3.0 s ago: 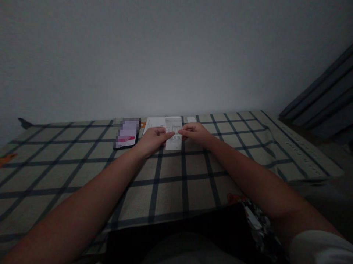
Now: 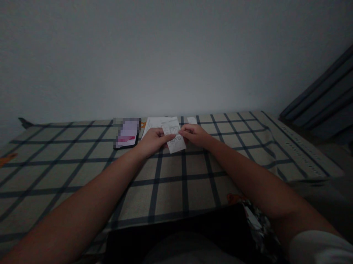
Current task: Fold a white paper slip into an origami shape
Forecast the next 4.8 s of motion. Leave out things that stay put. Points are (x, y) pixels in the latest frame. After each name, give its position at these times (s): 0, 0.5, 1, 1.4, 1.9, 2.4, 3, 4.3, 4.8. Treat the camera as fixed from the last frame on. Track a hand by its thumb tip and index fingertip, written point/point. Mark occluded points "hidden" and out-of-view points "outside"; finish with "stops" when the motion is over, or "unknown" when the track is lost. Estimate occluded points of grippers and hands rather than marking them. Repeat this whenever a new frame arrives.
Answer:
white printed paper slip: (174, 135) (175, 136) (175, 134) (176, 130) (175, 129) (174, 128) (172, 124) (173, 118) (172, 119)
right hand: (179, 133)/(183, 138) (180, 129)/(186, 137) (183, 122)/(185, 128) (181, 129)/(184, 125) (177, 138)/(178, 122) (181, 131)/(178, 123) (185, 122)/(185, 117) (182, 123)/(183, 121) (180, 126)/(184, 130)

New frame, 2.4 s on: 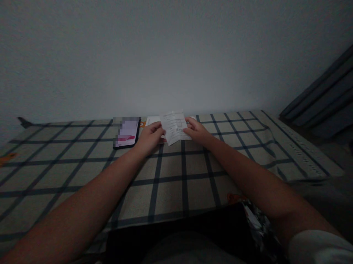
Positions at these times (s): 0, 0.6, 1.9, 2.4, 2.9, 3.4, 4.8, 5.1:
white printed paper slip: (174, 128) (172, 124) (173, 117) (172, 119) (172, 126) (175, 127) (175, 135) (176, 136)
left hand: (168, 131)/(171, 126) (166, 125)/(166, 121) (170, 126)/(166, 121) (170, 127)/(167, 122) (174, 137)/(172, 128) (176, 139)/(175, 124) (173, 133)/(174, 138) (174, 134)/(175, 138)
right hand: (181, 130)/(178, 123) (185, 122)/(185, 117) (182, 122)/(183, 121) (180, 126)/(184, 129) (178, 131)/(181, 131) (178, 133)/(184, 133) (178, 131)/(180, 131) (177, 131)/(179, 131)

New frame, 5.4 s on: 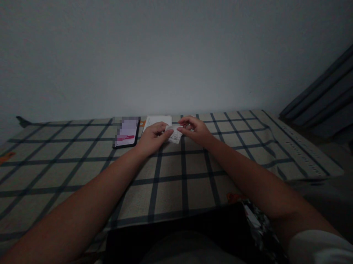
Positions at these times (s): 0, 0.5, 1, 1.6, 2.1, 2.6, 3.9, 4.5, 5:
left hand: (174, 132)/(173, 136) (175, 133)/(173, 133) (175, 135)/(173, 128) (177, 136)/(176, 136) (171, 127)/(168, 125) (171, 125)/(169, 127) (174, 130)/(170, 124) (175, 135)/(173, 129) (175, 132)/(172, 129)
right hand: (178, 130)/(178, 125) (178, 129)/(179, 126) (177, 132)/(176, 129) (175, 133)/(175, 133) (176, 131)/(175, 128) (179, 127)/(180, 123) (180, 127)/(178, 126) (179, 131)/(178, 121) (178, 129)/(180, 131)

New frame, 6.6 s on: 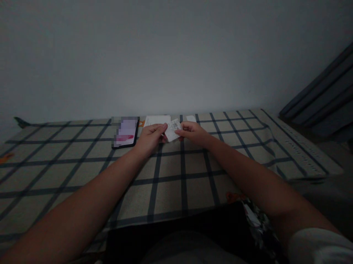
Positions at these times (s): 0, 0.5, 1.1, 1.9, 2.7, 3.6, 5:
white printed paper slip: (173, 130) (176, 126) (174, 132) (169, 131) (173, 135) (176, 141) (171, 133)
left hand: (169, 125)/(169, 135) (172, 128)/(171, 134) (175, 134)/(174, 135) (172, 134)/(171, 134) (174, 133)/(172, 137) (176, 134)/(175, 135) (171, 127)/(167, 128)
right hand: (175, 133)/(179, 135) (179, 127)/(181, 130) (176, 132)/(180, 134) (179, 130)/(180, 135) (177, 131)/(177, 133) (178, 133)/(178, 134) (181, 129)/(182, 133)

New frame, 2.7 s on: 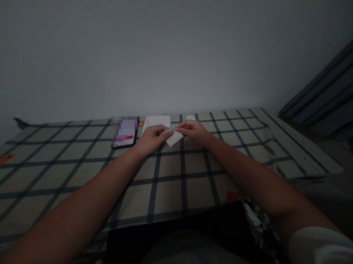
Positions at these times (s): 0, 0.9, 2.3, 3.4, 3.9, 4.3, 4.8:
left hand: (174, 133)/(172, 137) (176, 134)/(175, 135) (170, 127)/(167, 128) (175, 133)/(172, 136) (173, 131)/(172, 131) (172, 130)/(170, 129) (176, 135)/(175, 136)

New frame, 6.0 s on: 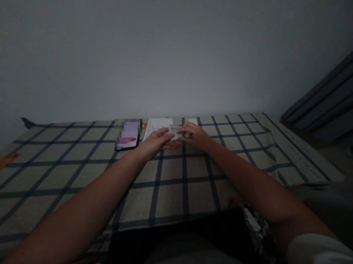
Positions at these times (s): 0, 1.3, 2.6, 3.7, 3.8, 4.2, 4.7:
white printed paper slip: (175, 132) (170, 134) (172, 139) (166, 134) (167, 134) (170, 136) (171, 138)
right hand: (177, 141)/(177, 135) (176, 139)/(177, 137) (177, 137)/(171, 127) stops

